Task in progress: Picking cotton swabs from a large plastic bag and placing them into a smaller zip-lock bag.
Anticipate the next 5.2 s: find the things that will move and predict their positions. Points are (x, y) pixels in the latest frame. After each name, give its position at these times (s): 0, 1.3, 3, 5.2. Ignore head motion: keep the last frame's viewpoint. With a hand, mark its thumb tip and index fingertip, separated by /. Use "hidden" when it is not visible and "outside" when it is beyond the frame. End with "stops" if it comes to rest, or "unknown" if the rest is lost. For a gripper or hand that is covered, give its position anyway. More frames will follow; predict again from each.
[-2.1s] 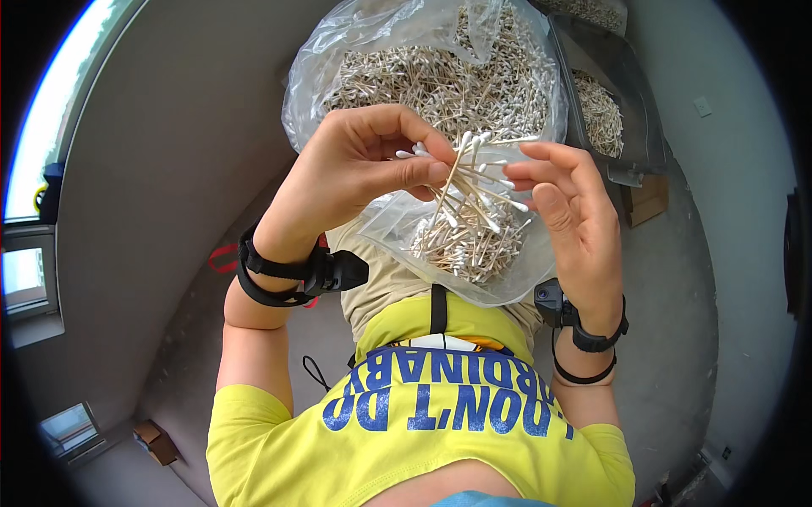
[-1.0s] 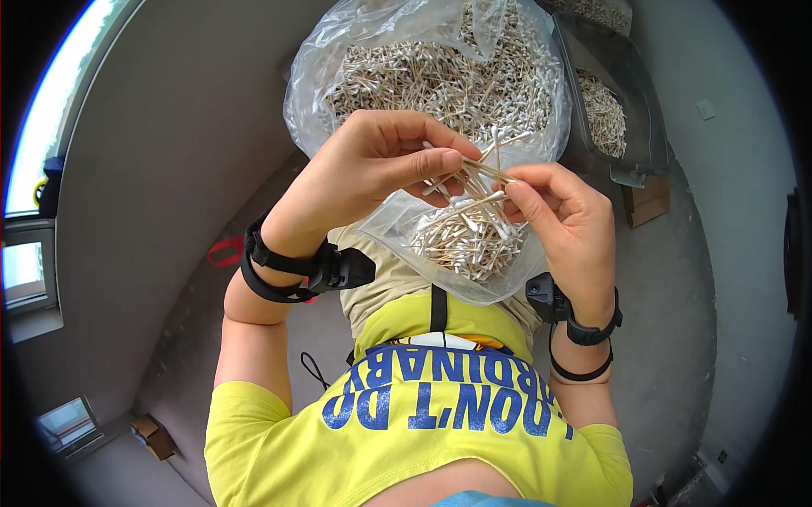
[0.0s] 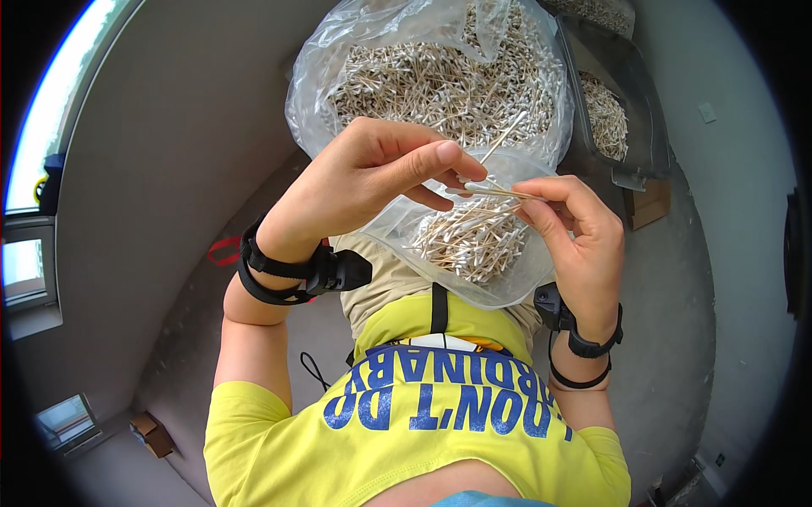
small clear zip-lock bag: (462, 234) (472, 222) (470, 232) (471, 220)
bunch of wooden cotton swabs: hidden (370, 38) (473, 169) hidden
left hand: (452, 140)/(474, 173) (386, 49)/(385, 47) (473, 167)/(481, 162) (352, 85)/(360, 63)
right hand: (526, 202)/(523, 189) (554, 193)/(554, 180) (530, 207)/(532, 193) (565, 210)/(568, 201)

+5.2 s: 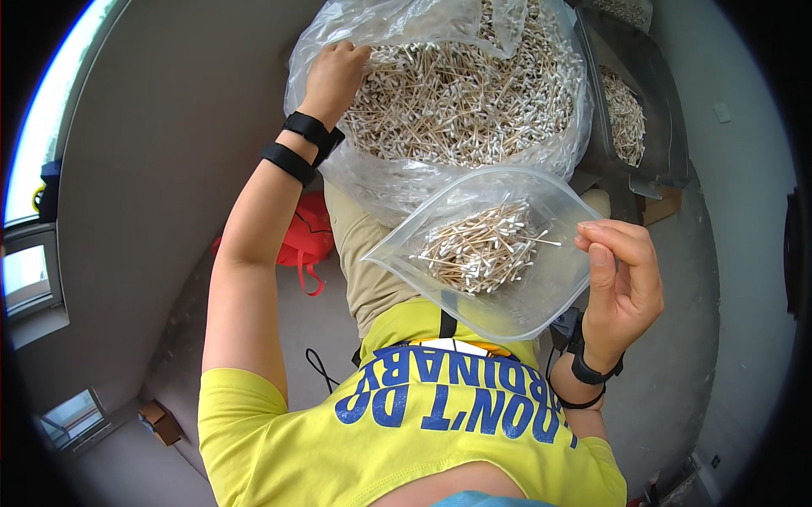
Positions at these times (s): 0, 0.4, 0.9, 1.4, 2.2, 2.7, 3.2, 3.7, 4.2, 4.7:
small clear zip-lock bag: (487, 251) (488, 255) (482, 276) stops
bunch of wooden cotton swabs: hidden (375, 48) (429, 112) (474, 194) (469, 202) (470, 205) (470, 205) (475, 211) (486, 204) (487, 229)
left hand: (356, 76)/(364, 53) (383, 48)/(382, 42) (421, 93)/(425, 83) (467, 183)/(468, 170) (472, 210)/(482, 183) (473, 219)/(505, 173) (479, 209)/(501, 170) (484, 205)/(498, 183) (488, 179)/(511, 180) (496, 203)/(520, 209)
right hand: (586, 240)/(591, 231) (583, 234)/(587, 226) (570, 236)/(592, 187) (521, 220)/(525, 190) (532, 218)/(531, 202) (542, 216)/(541, 203) (556, 217)/(549, 204) (509, 246)/(526, 204) (533, 229)/(540, 212) (548, 243)/(554, 228)

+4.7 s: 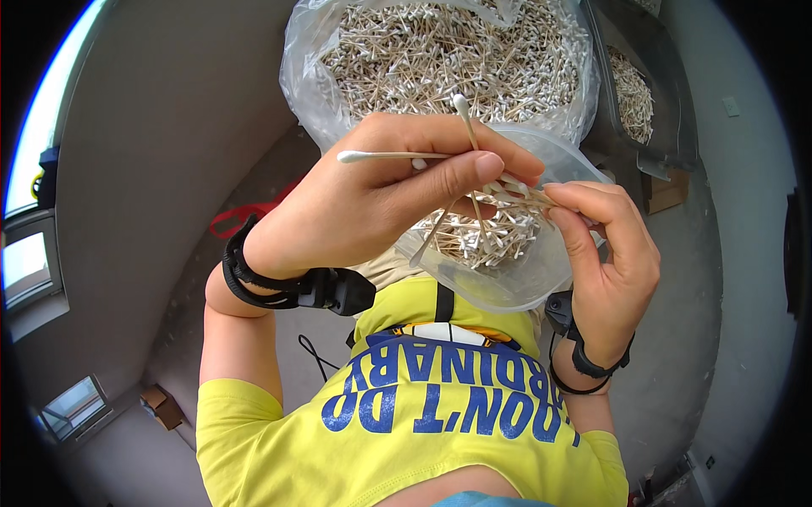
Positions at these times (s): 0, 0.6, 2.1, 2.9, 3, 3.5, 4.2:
small clear zip-lock bag: (501, 238) (501, 238) (501, 238) (478, 215) (486, 230) (486, 249) (485, 239)
bunch of wooden cotton swabs: (485, 188) (501, 195) hidden hidden hidden hidden hidden
left hand: (493, 153)/(523, 166) (507, 164)/(515, 187) (225, 165)/(256, 131) (353, 251)/(360, 200) (366, 253)/(389, 202) (366, 265)/(360, 243) (403, 225)/(400, 203)
right hand: (554, 208)/(560, 190) (567, 207)/(570, 191) (720, 425)/(714, 428) (656, 252)/(638, 248) (650, 249)/(627, 227) (619, 277)/(628, 266) (571, 205)/(571, 185)

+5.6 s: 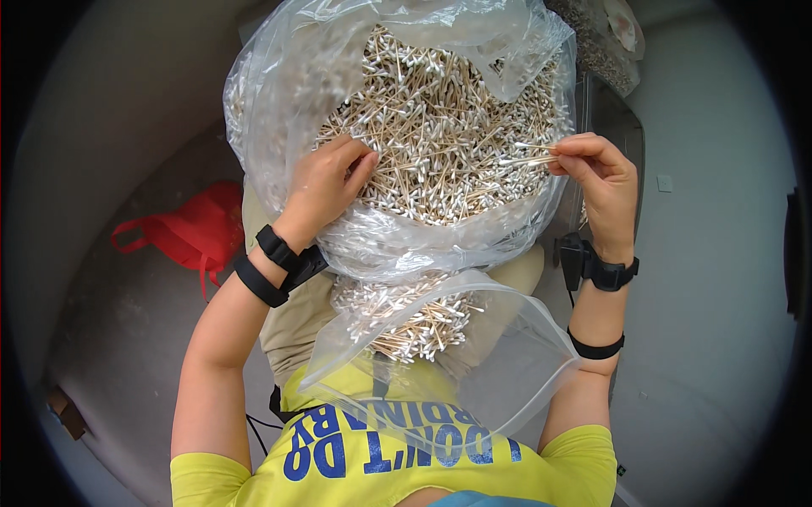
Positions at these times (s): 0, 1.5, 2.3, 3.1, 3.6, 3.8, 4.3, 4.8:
a few wooden cotton swabs: (533, 156) (577, 281) hidden hidden hidden hidden hidden hidden
a few wooden cotton swabs: hidden hidden hidden hidden (483, 135) (508, 145) (549, 178) (587, 279)
left hand: (373, 158)/(366, 158) (372, 157)/(362, 160) (371, 158)/(361, 160) (373, 157)/(364, 159) (373, 157)/(363, 157) (383, 151)/(370, 153) (437, 138)/(422, 134) (543, 34)/(526, 61)
right hand: (562, 157)/(557, 144) (625, 252)/(614, 216) (488, 127)/(487, 122) (477, 166)/(477, 153) (497, 142)/(496, 135) (525, 154)/(522, 148) (565, 186)/(557, 177) (603, 276)/(602, 267)

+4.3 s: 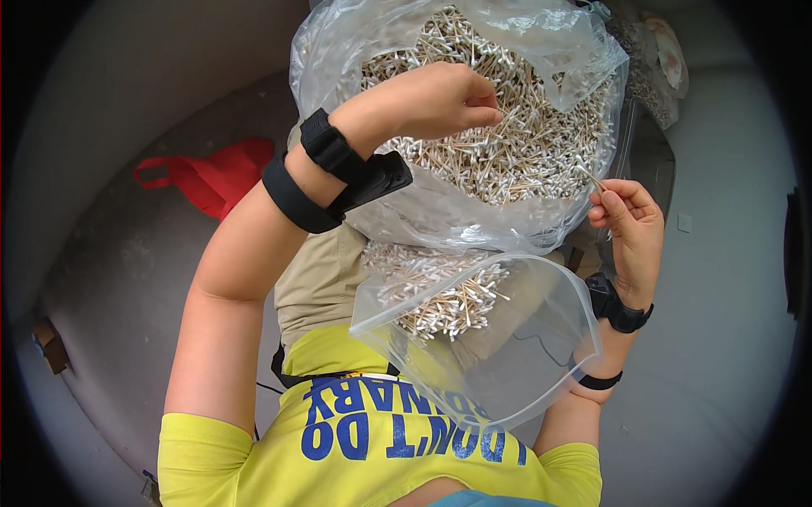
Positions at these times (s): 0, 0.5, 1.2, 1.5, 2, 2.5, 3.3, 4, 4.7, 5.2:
a few wooden cotton swabs: (593, 181) (619, 274) (511, 359) hidden hidden hidden hidden hidden hidden hidden
bunch of wooden cotton swabs: hidden hidden hidden hidden hidden hidden hidden (528, 98) (585, 330) hidden
left hand: (500, 122)/(484, 117) (612, 50)/(592, 71) (420, 117)/(416, 109) (408, 131)/(407, 119) (415, 141)/(424, 116) (408, 134)/(422, 115) stops
right hand: (606, 191)/(599, 182) (634, 274)/(633, 266) (560, 379)/(564, 348) (556, 191)/(550, 179) (503, 137)/(493, 114) (570, 124)/(565, 113) (523, 133)/(524, 110) (546, 100)/(543, 96) (650, 307)/(661, 252) (498, 88)/(515, 65)

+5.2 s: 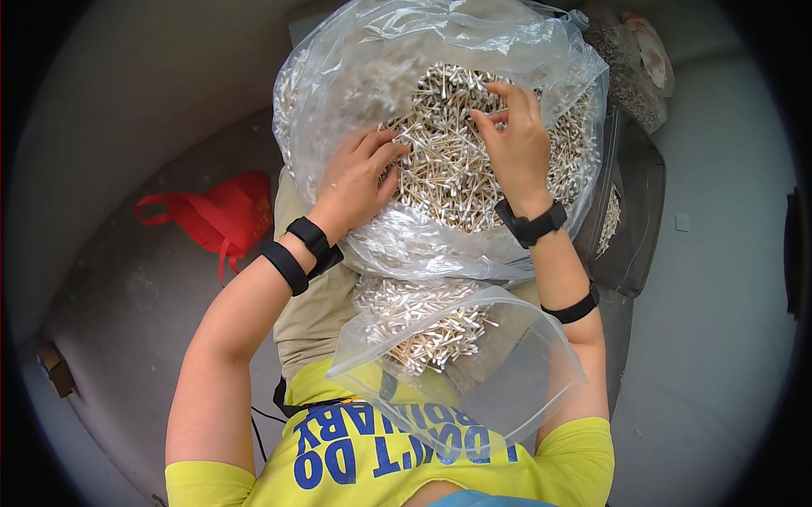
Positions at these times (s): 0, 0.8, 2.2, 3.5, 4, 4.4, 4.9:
a few wooden cotton swabs: hidden (504, 86) (448, 364) hidden hidden hidden hidden
right hand: (475, 116)/(490, 91) (521, 100)/(524, 92) (498, 376)/(490, 364) (595, 411)/(599, 399) (628, 265)/(620, 247) (547, 206)/(536, 197) (468, 114)/(488, 92)

